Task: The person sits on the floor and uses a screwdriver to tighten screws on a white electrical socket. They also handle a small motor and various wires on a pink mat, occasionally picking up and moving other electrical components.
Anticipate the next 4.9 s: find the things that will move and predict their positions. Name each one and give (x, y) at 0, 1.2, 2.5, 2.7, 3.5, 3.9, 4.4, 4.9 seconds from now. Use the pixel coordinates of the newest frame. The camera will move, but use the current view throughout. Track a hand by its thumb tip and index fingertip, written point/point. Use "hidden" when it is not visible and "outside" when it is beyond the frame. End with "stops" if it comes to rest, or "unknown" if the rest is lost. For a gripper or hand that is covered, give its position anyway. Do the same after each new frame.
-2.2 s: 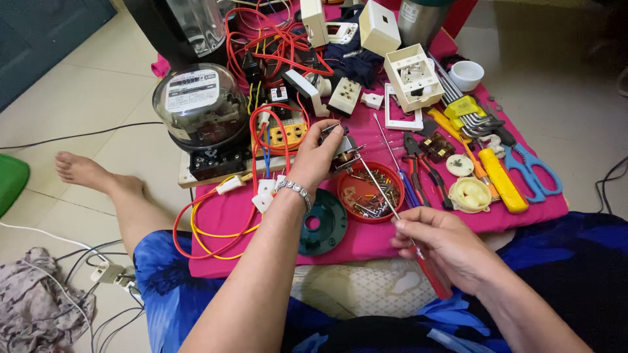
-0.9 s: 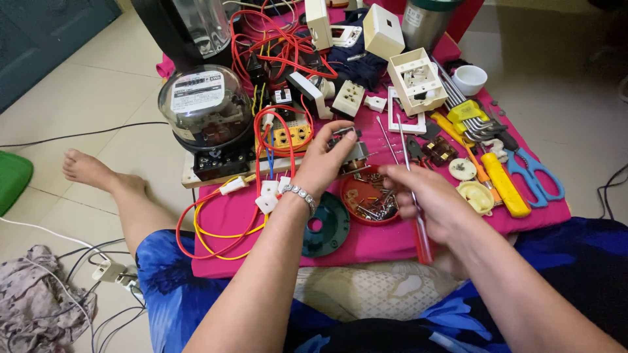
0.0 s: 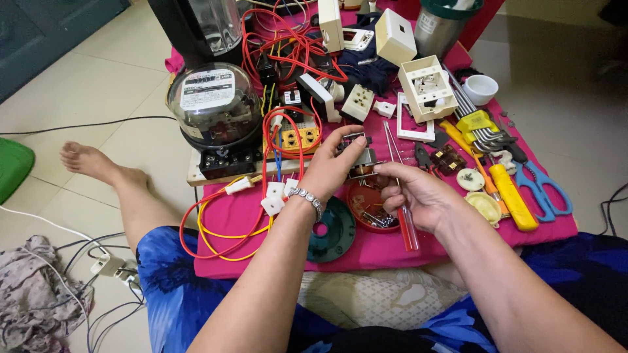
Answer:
red-handled screwdriver: (400, 191) (403, 189) (391, 175) (389, 173) (355, 193) (385, 180) (433, 162) (434, 152)
small motor body (stator with copper coils): (358, 157) (358, 155) (327, 145) (327, 147) (312, 139) (311, 137) (320, 143) (338, 149)
round dark green plastic cover: (328, 229) (328, 229) (328, 229) (328, 229) (326, 235) (339, 208) (382, 146) (377, 143)
left hand: (366, 141)/(364, 129) (363, 139)/(358, 128) (324, 122)/(315, 121) (322, 123)/(313, 124) (301, 119)/(294, 118) (297, 116)/(292, 116) (309, 120)/(302, 121) (317, 129)/(324, 132)
right hand: (375, 170)/(379, 170) (376, 165)/(383, 168) (382, 191)/(382, 191) (381, 189)/(378, 186) (339, 211)/(340, 204) (364, 189)/(366, 188) (405, 149)/(413, 150) (400, 147)/(407, 143)

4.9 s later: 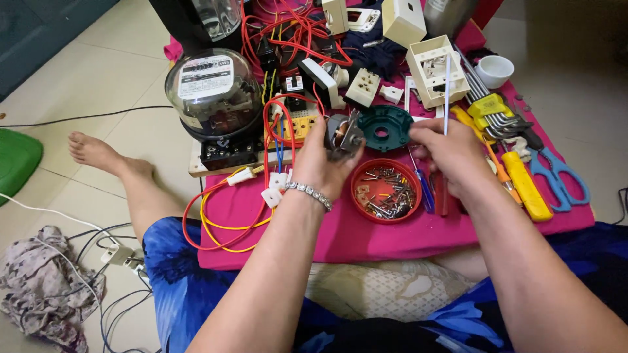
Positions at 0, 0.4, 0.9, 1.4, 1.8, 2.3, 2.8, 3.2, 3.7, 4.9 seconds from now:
red-handled screwdriver: (444, 137) (412, 156) (441, 174) (439, 172) (438, 172) (465, 176) (471, 172) (458, 168) (448, 163) (464, 138)
small motor body (stator with copper coils): (342, 135) (360, 138) (396, 148) (399, 148) (397, 151) (430, 152) (435, 150) (416, 144) (393, 147) (347, 129)
small metal motor bracket: hidden hidden hidden hidden (383, 144) (371, 127) (388, 122) stops
left hand: (320, 114)/(329, 118) (347, 116)/(343, 118) (385, 134)/(379, 130) (382, 132)/(379, 130) (379, 135)/(374, 135) (379, 138)/(364, 123) (380, 133)/(386, 120) (417, 139)/(402, 126) (396, 140)/(388, 128) (339, 109)/(340, 112)
right hand: (409, 133)/(416, 128) (374, 135)/(381, 139) (406, 152)/(408, 139) (396, 150)/(405, 129) (399, 150)/(403, 136) (433, 145)/(438, 148) (439, 143)/(443, 145) (420, 150)/(425, 138) (400, 153)/(412, 131) (417, 130)/(434, 119)

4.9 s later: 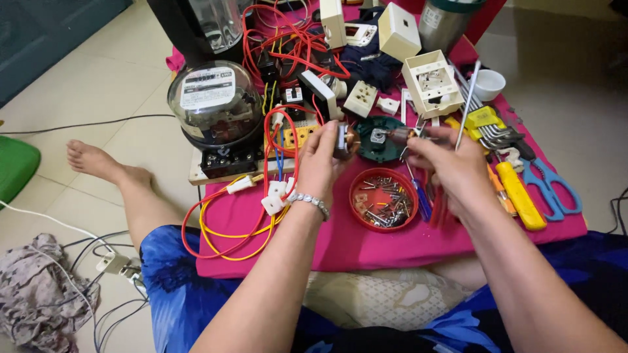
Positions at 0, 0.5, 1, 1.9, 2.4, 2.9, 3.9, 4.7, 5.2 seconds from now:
red-handled screwdriver: (456, 149) (428, 134) (425, 142) (419, 118) (405, 107) (419, 136) (413, 189) (415, 216) (411, 212)
small motor body (stator with copper coils): (343, 140) (346, 149) (356, 148) (380, 121) (384, 110) (389, 114) stops
motor rotor with shaft: (402, 135) (385, 133) (388, 133) stops
left hand: (336, 121)/(337, 123) (336, 129)/(338, 135) (366, 134)/(352, 136) (376, 105)/(368, 125) (376, 123)/(366, 126) (371, 156)/(358, 141) (354, 198)/(349, 184) (346, 193)/(348, 181) (344, 192)/(343, 181)
right hand: (411, 142)/(427, 131) (395, 139)/(414, 118) (404, 153)/(408, 133) (379, 132)/(393, 112) (385, 122)/(395, 101) (412, 149)/(414, 126) (413, 204)/(408, 179) (405, 219)/(406, 200) (403, 219)/(411, 190)

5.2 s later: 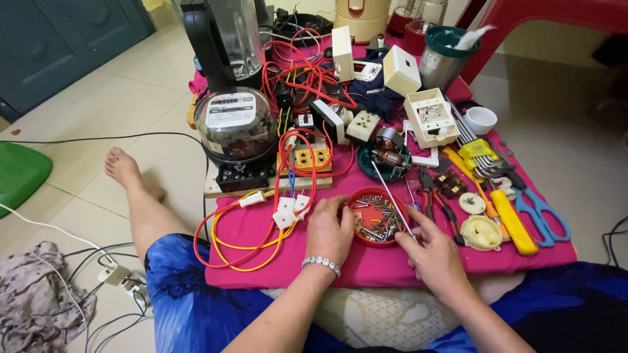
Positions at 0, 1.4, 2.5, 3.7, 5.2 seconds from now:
white multi-outlet socket: (363, 126) (363, 126) (363, 126) (351, 123) (348, 183)
left hand: (347, 210)/(345, 199) (347, 211)/(346, 200) (358, 193)/(344, 168) (302, 154)/(307, 156) (349, 189)/(318, 182)

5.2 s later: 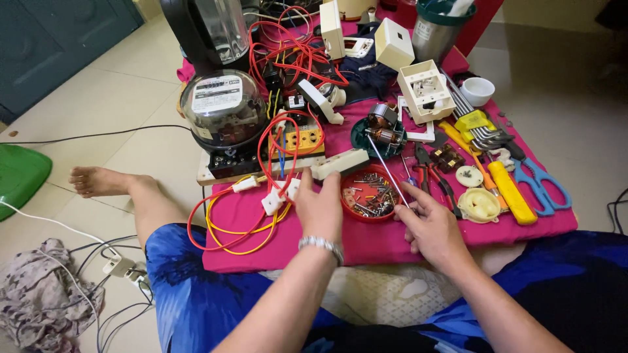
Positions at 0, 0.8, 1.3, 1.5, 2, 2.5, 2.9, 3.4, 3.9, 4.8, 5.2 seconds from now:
red-handled screwdriver: (405, 204) (404, 202) (404, 204) (404, 204) (426, 219) (420, 229) (422, 227) (434, 232) (433, 223) (484, 231) (457, 224)
left hand: (338, 170)/(308, 165) (342, 172)/(316, 161) (331, 182)/(318, 155) (328, 174)/(310, 159) (321, 171)/(309, 150) stops
right hand: (400, 211)/(402, 189) (399, 211)/(402, 188) (399, 212)/(401, 189) (398, 211)/(400, 188) (427, 228)/(418, 212) (422, 236)/(414, 226) (426, 233)/(416, 226) (439, 238)/(428, 234) (436, 230)/(427, 220) (490, 236)/(479, 229) (462, 231)/(453, 225)

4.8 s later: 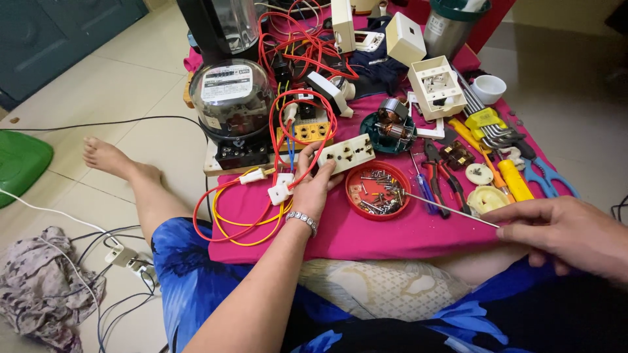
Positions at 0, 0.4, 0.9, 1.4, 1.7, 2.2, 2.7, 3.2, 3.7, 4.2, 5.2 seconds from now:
red-handled screwdriver: (496, 227) (469, 219) (460, 212) (439, 222) (438, 214) (431, 216) (429, 210) (433, 216) (434, 217) (450, 222) (440, 214)
right hand: (503, 232)/(490, 224) (475, 226)/(464, 219) (467, 219)/(456, 215) (448, 229)/(435, 222) (444, 221)/(433, 215) (435, 223)/(428, 214) (432, 217)/(424, 208) (426, 227)/(418, 208) (437, 235)/(428, 212) (449, 230)/(442, 219) (446, 211)/(434, 213)

